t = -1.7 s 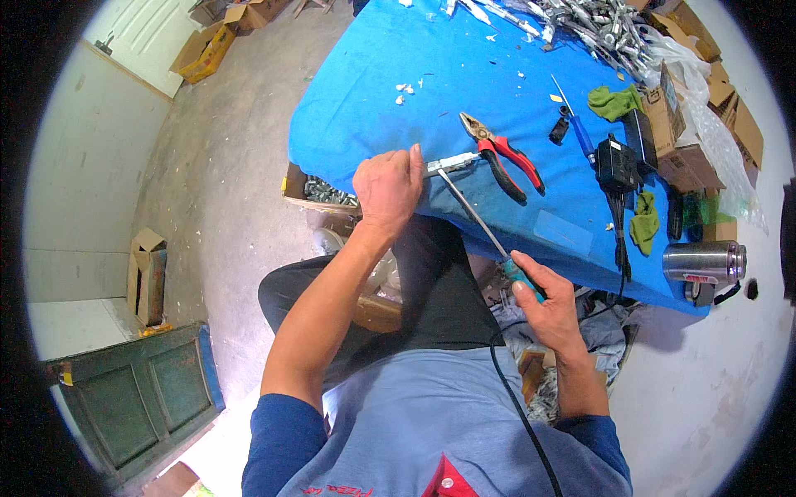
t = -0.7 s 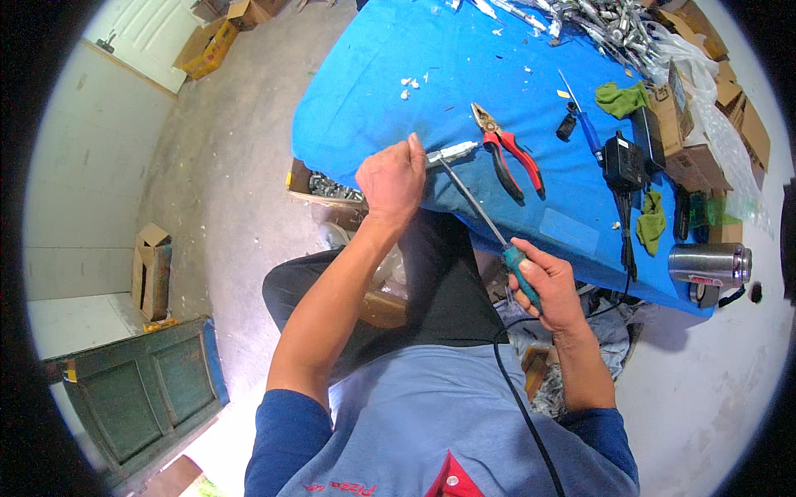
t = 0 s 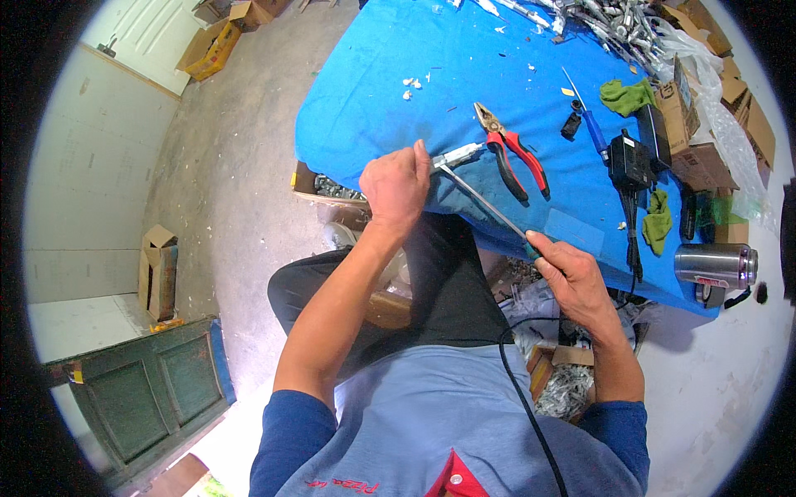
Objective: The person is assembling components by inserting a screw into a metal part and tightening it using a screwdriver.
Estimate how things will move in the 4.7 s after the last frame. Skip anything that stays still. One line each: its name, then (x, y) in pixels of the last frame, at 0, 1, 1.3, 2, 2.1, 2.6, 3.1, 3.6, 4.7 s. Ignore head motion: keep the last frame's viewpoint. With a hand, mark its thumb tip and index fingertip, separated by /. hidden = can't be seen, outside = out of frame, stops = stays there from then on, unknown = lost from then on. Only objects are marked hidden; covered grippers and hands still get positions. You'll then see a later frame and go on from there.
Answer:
white and silver metal part: (453, 157) (451, 156) (448, 155) (443, 149) (443, 147) (441, 143) (445, 160) (448, 161) (445, 156)
right hand: (541, 263)/(533, 236) (541, 258)/(531, 231) (541, 251)/(532, 226) (532, 253)/(526, 226) (531, 252)/(524, 226) (526, 251)/(513, 236) (536, 255)/(528, 229) (540, 261)/(532, 236) (534, 254)/(521, 234)

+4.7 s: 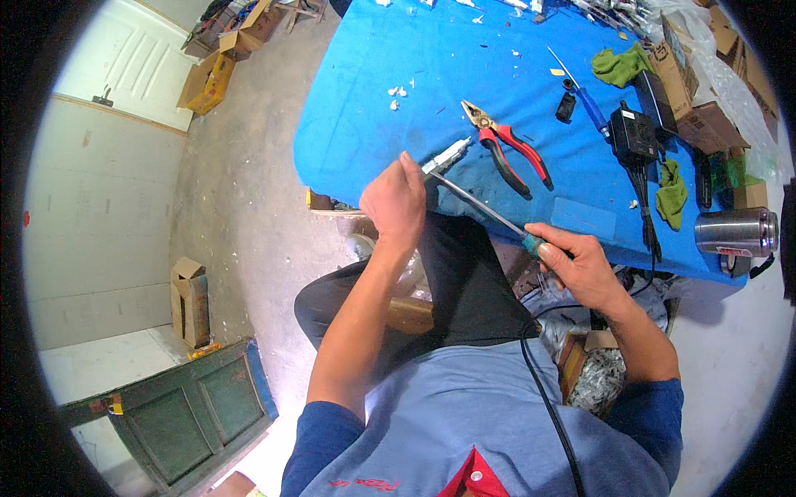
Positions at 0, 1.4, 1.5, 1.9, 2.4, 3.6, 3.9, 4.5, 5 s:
teal-handled screwdriver: (505, 222) (512, 186) (503, 193) (428, 277) (466, 260) (520, 232) (536, 326) (529, 348) (525, 343)
white and silver metal part: (442, 159) (495, 265) (494, 273) (490, 322) (480, 308) (476, 309) (461, 302) (453, 299) (452, 294)
left hand: (408, 154)/(402, 180) (448, 270)/(453, 309) (443, 273)/(451, 313) (439, 282)/(459, 306) (437, 285)/(446, 309) (471, 325)/(469, 340) (462, 320)/(458, 332) (461, 314)/(461, 323) (465, 312)/(465, 322)
right hand: (541, 247)/(527, 228) (508, 246)/(497, 222) (500, 255)/(490, 232) (467, 322)/(465, 290) (487, 311)/(488, 284) (545, 287)/(544, 253) (569, 370)/(569, 330) (564, 382)/(558, 356) (560, 379)/(555, 351)

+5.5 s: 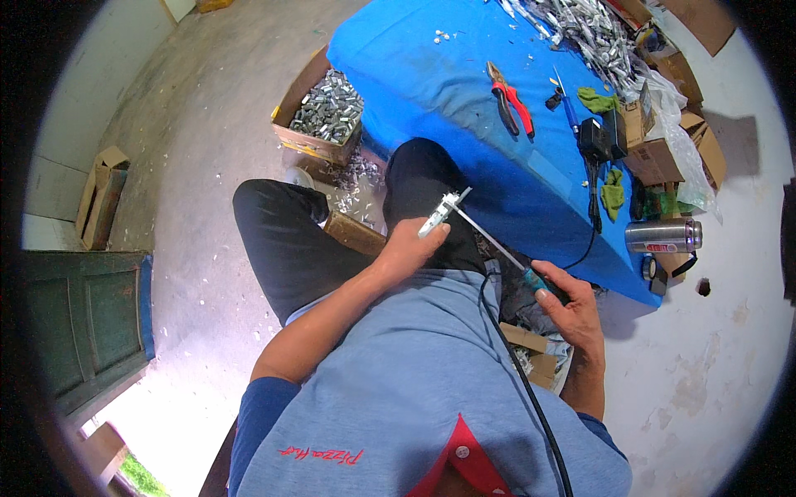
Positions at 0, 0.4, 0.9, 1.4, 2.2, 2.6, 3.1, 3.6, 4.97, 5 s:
teal-handled screwdriver: (510, 256) (502, 264) (495, 263) (496, 263) (498, 263) (512, 222) (517, 171) (526, 160) (533, 169) (532, 169)
white and silver metal part: (442, 211) (429, 205) (428, 203) (430, 205) (430, 203) (444, 158) (451, 119) (453, 118) stops
left hand: (446, 226)/(436, 243) (433, 221)/(427, 240) (435, 221)/(429, 234) (436, 224)/(429, 238) (436, 222)/(428, 238) (451, 177)/(442, 194) (458, 132)/(450, 151) (459, 131)/(451, 152) (465, 139)/(451, 152) (465, 139)/(451, 152)
right hand: (538, 294)/(537, 268) (532, 301)/(530, 276) (526, 301)/(522, 275) (527, 302)/(523, 276) (528, 300)/(525, 273) (541, 263)/(539, 237) (547, 208)/(539, 185) (557, 196)/(549, 172) (568, 200)/(557, 180) (567, 200)/(556, 180)

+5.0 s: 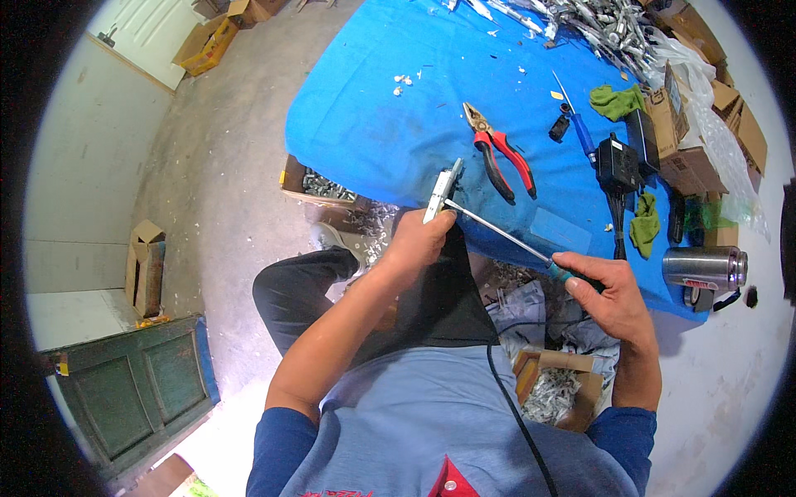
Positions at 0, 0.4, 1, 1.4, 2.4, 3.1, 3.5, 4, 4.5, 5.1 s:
teal-handled screwdriver: (530, 248) (522, 244) (519, 238) (518, 241) (487, 185) (516, 130) (470, 94) (448, 85) (442, 87) (515, 168)
white and silver metal part: (442, 190) (436, 189) (440, 192) (440, 195) (451, 193) (459, 194) (450, 177) (439, 169) stops
left hand: (452, 213)/(440, 230) (453, 212)/(443, 231) (457, 215)/(450, 233) (456, 214)/(453, 234) (472, 200)/(485, 228) (436, 196)/(451, 241) (419, 190)/(425, 216) (417, 188)/(416, 218) (418, 185)/(417, 207) (421, 184)/(419, 217)
right hand: (572, 285)/(561, 258) (562, 281)/(552, 255) (554, 275)/(546, 249) (553, 279)/(544, 254) (470, 250)/(492, 221) (499, 176)/(510, 162) (473, 145)/(480, 128) (461, 132)/(465, 115) (458, 131)/(469, 110) (543, 207)/(534, 187)

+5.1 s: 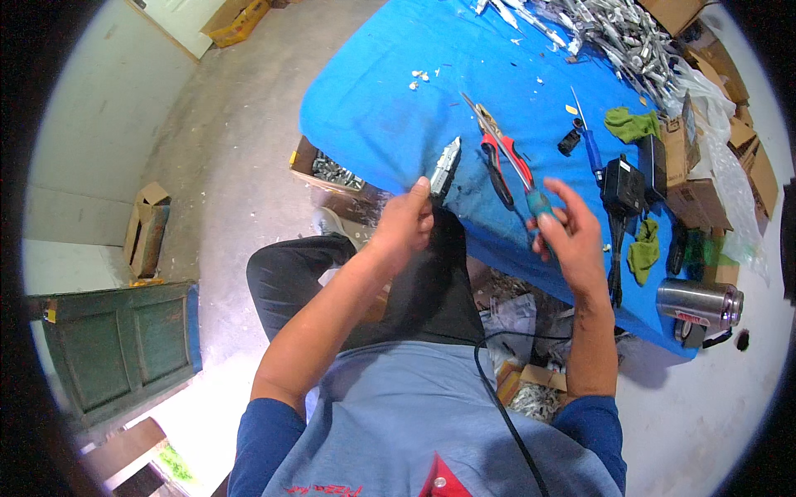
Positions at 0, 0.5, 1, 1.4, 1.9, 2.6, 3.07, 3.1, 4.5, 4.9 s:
teal-handled screwdriver: (520, 174) (508, 241) (509, 235) (510, 228) (515, 224) (529, 233) (523, 223) (523, 222) (527, 233) (526, 229)
left hand: (426, 178)/(420, 210) (418, 172)/(412, 208) (422, 173)/(417, 209) (424, 175)/(419, 210) (425, 173)/(421, 214) (436, 179)/(426, 219) (433, 178)/(424, 218) (434, 178)/(426, 218) stops
right hand: (542, 216)/(536, 196) (533, 287)/(532, 260) (537, 280)/(534, 253) (542, 273)/(537, 244) (550, 269)/(544, 240) (566, 277)/(560, 249) (561, 266)/(553, 242) stops

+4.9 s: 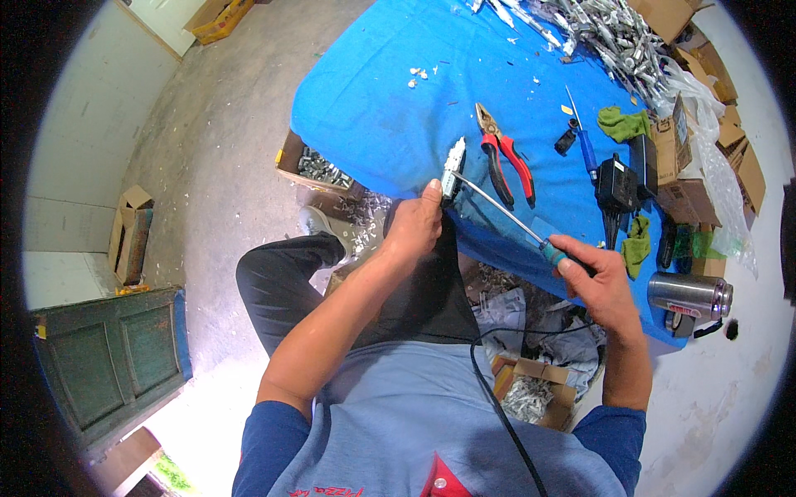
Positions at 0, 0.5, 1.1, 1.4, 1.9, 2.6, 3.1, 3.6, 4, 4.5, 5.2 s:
teal-handled screwdriver: (526, 229) (520, 233) (522, 218) (523, 212) (514, 213) (511, 218) (514, 209) stops
white and silver metal part: (453, 169) (447, 165) (446, 163) (444, 165) (435, 158) stops
left hand: (437, 178)/(428, 222) (436, 177)/(431, 220) (434, 177)/(430, 218) (432, 175)/(429, 218) (422, 172)/(415, 211) (422, 172)/(414, 211) (416, 171)/(404, 204) stops
right hand: (563, 265)/(555, 241) (548, 276)/(542, 245) (554, 261)/(546, 233) (561, 240)/(549, 218) (545, 250)/(537, 223) (542, 253)/(535, 226) (550, 246)/(541, 219) (542, 241)/(532, 223) (546, 254)/(539, 228) (547, 244)/(538, 218) (547, 245)/(539, 219)

